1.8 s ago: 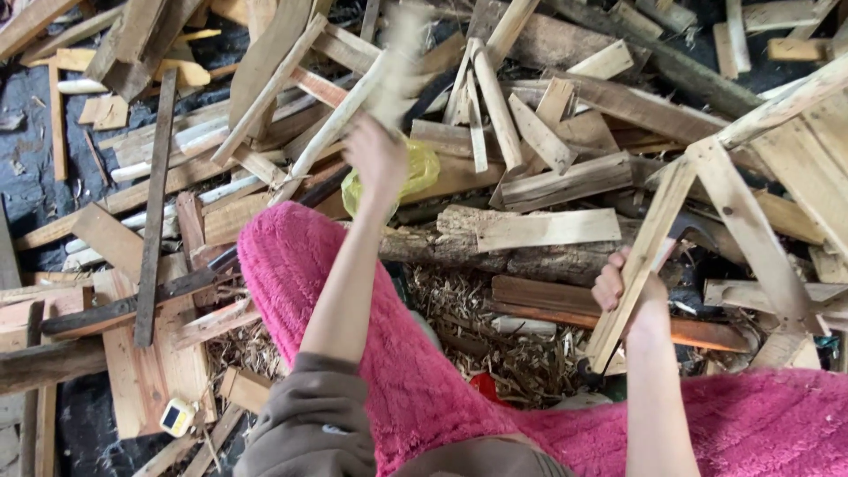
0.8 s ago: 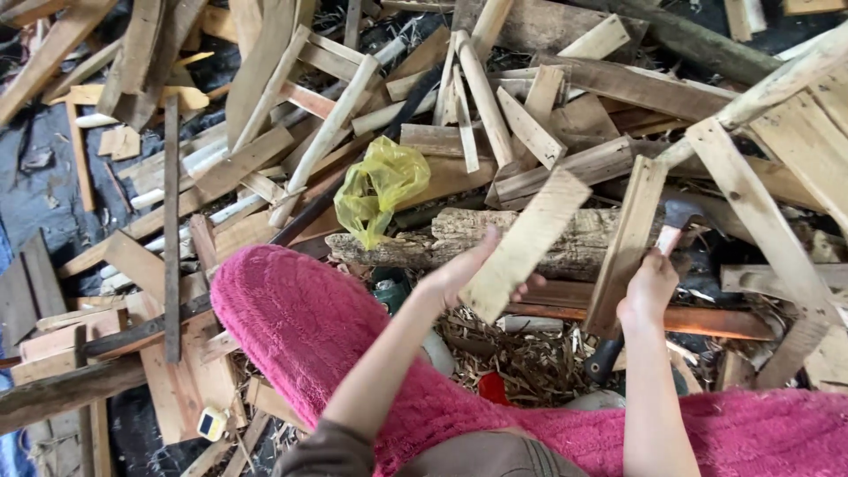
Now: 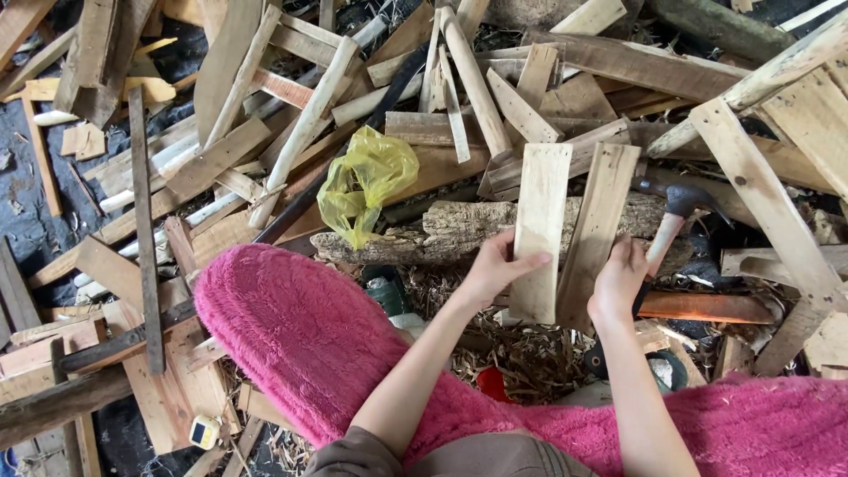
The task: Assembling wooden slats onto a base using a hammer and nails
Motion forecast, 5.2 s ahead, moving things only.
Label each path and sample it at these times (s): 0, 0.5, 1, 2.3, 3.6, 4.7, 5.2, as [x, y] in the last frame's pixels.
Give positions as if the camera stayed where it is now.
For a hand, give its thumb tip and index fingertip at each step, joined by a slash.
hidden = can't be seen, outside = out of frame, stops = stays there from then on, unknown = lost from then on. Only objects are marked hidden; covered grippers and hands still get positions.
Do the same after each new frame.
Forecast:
pale wooden slat: [539, 232] [548, 224] [549, 223] [541, 232] [466, 210] stops
tan wooden slat with nail holes: [595, 238] [593, 238] [590, 237] [576, 250] [570, 250] [529, 210] [531, 207]
left hand: [549, 264]/[539, 241] [556, 256]/[545, 237] [558, 255]/[545, 236] [557, 262]/[541, 238] [540, 251]/[573, 269] [527, 231]/[526, 223] [534, 232]/[526, 225]
right hand: [625, 238]/[615, 235] [624, 239]/[608, 238] [618, 235]/[604, 232] [603, 235]/[587, 231] [670, 265]/[652, 266] [710, 357]/[711, 358] [685, 342]/[691, 331]

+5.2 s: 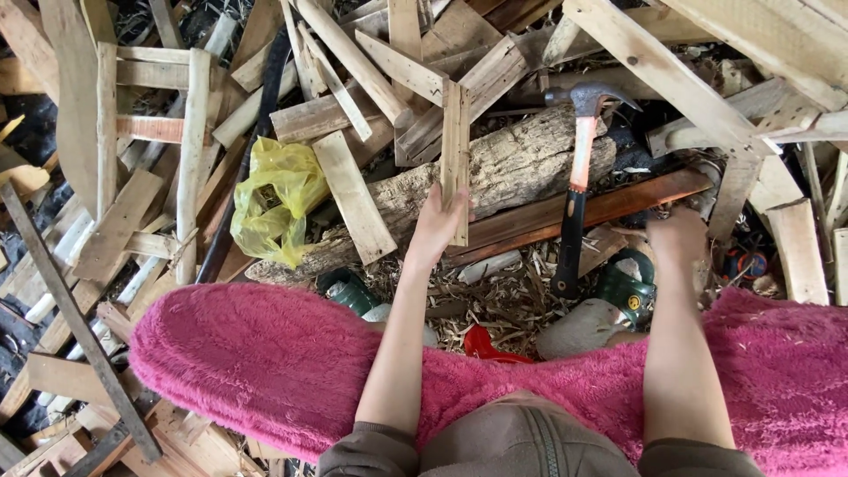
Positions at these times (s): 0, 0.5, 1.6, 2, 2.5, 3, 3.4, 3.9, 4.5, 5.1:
tan wooden slat with nail holes: [454, 163] [471, 170] [515, 178] [496, 202] [487, 202] [489, 201] [487, 201] [485, 202] [481, 205] [492, 212]
yellowish-brown wooden slat: hidden hidden [806, 268] [545, 184] [529, 197] [529, 192] [527, 193] [523, 195] stops
left hand: [464, 188]/[460, 182] [452, 183]/[459, 194] [527, 212]/[522, 183] [522, 239]/[511, 211] [517, 231]/[501, 211] [513, 224]/[501, 220] [510, 224]/[498, 220] [508, 225]/[496, 219] [510, 228]/[496, 223] [519, 236]/[511, 236]
right hand: [657, 231]/[661, 217] [622, 192]/[620, 173] [752, 286]/[777, 289] [550, 220]/[561, 199] [529, 221]/[555, 206] [531, 219]/[551, 203] [531, 222]/[545, 205] [525, 224]/[538, 204] [521, 224]/[540, 207] [506, 204]/[504, 173]

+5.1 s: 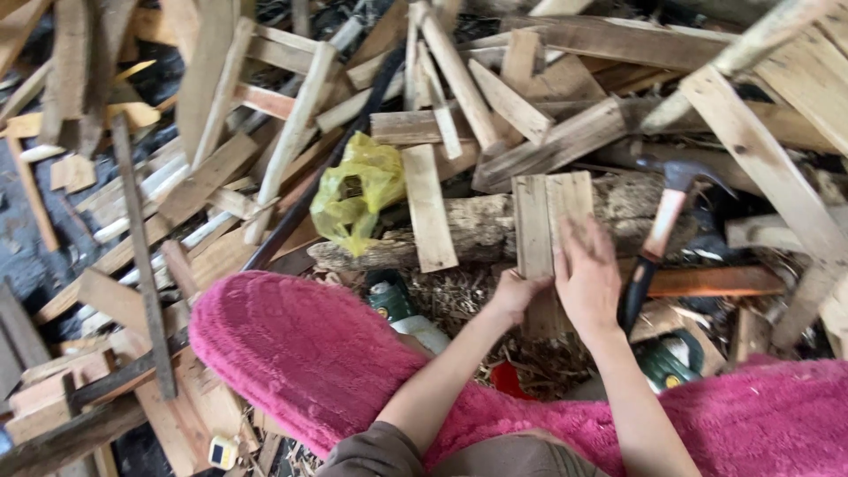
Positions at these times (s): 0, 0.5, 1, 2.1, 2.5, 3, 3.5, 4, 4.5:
right hand: [558, 248]/[563, 219] [513, 276]/[537, 233] [513, 269]/[540, 220] [519, 251]/[568, 220] [524, 256]/[570, 216] [561, 258]/[571, 218] [569, 261]/[576, 221] [558, 265]/[567, 219] [553, 262]/[571, 217]

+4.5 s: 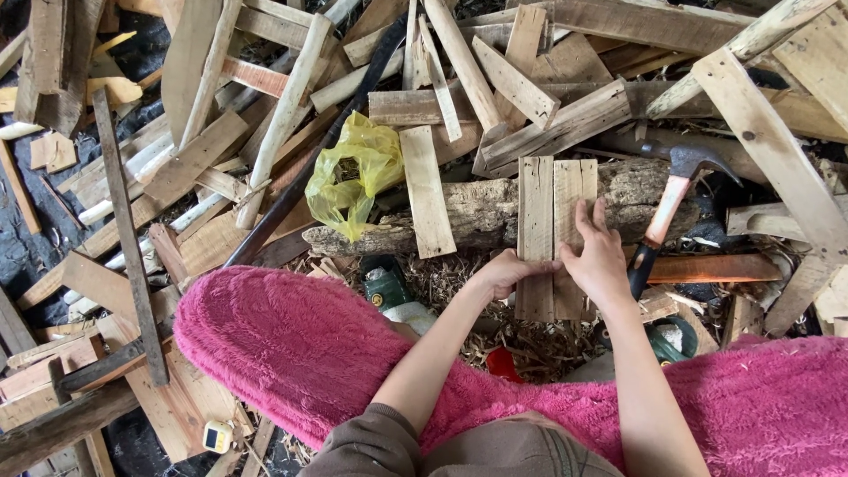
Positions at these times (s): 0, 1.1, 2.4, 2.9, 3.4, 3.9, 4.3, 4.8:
pale wooden slat: [427, 192] [427, 192] [573, 189] [571, 193] [562, 197] [563, 203] stops
tan wooden slat with nail holes: [535, 238] [543, 248] [544, 260] [549, 253] [543, 256] [539, 255] [540, 263] [534, 265]
yellowish-brown wooden slat: [575, 238] [583, 243] [586, 256] [593, 250] [589, 250] [585, 248] [582, 248] [575, 255]
left hand: [560, 268]/[547, 267] [522, 273]/[507, 268] [538, 225]/[537, 184] [534, 223]/[543, 190] [533, 222]/[547, 187] [507, 186]/[511, 174] [530, 225]/[560, 196] [543, 229]/[565, 198]
right hand: [557, 247]/[577, 201] [517, 255]/[561, 211] [519, 261]/[556, 214] [518, 256]/[593, 200] [517, 261]/[579, 199] [520, 256]/[576, 205] [523, 268]/[575, 207] [533, 258]/[576, 210]

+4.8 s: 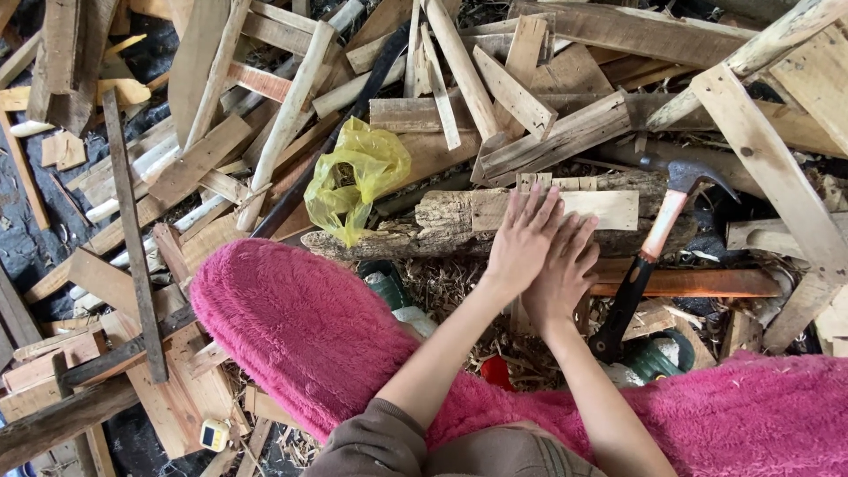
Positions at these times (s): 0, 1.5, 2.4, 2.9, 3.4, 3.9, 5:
left hand: [540, 235]/[562, 204] [550, 233]/[564, 202] [355, 181]/[361, 178] [346, 183]/[347, 181] [330, 167]/[333, 172] [316, 153]/[323, 154] [531, 206]/[534, 185]
right hand: [530, 263]/[573, 216] [592, 257]/[572, 212] [572, 247]/[572, 223] [577, 248]/[572, 219] stops

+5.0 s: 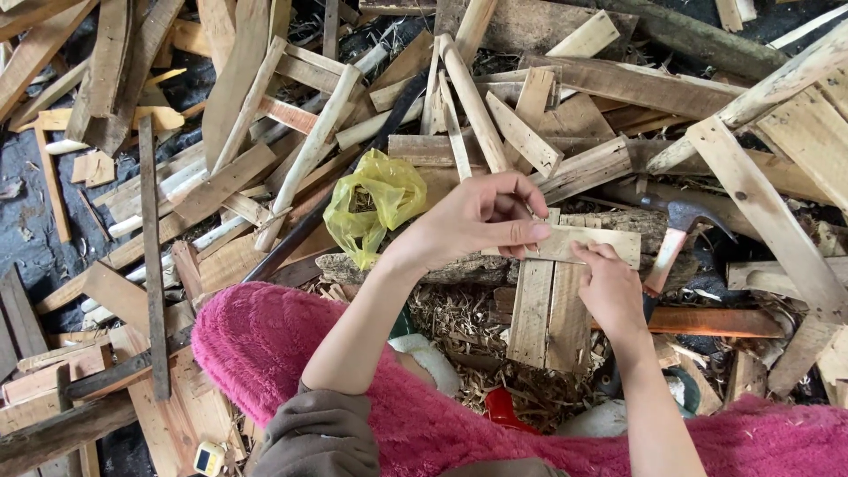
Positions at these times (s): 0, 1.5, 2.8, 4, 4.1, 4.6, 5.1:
yellow plastic bag: [374, 204] [367, 189] [379, 193] stops
left hand: [543, 234]/[546, 215] [355, 196]/[355, 191] [367, 198]/[359, 205] [381, 190]/[370, 204] [380, 187]/[370, 204] [374, 226]/[367, 222] [571, 225]/[568, 218]
right hand: [589, 278]/[571, 249] [600, 276]/[588, 231] [606, 277]/[597, 237] [606, 277]/[597, 239] [607, 277]/[598, 242] [609, 276]/[599, 243] [613, 268]/[645, 207]

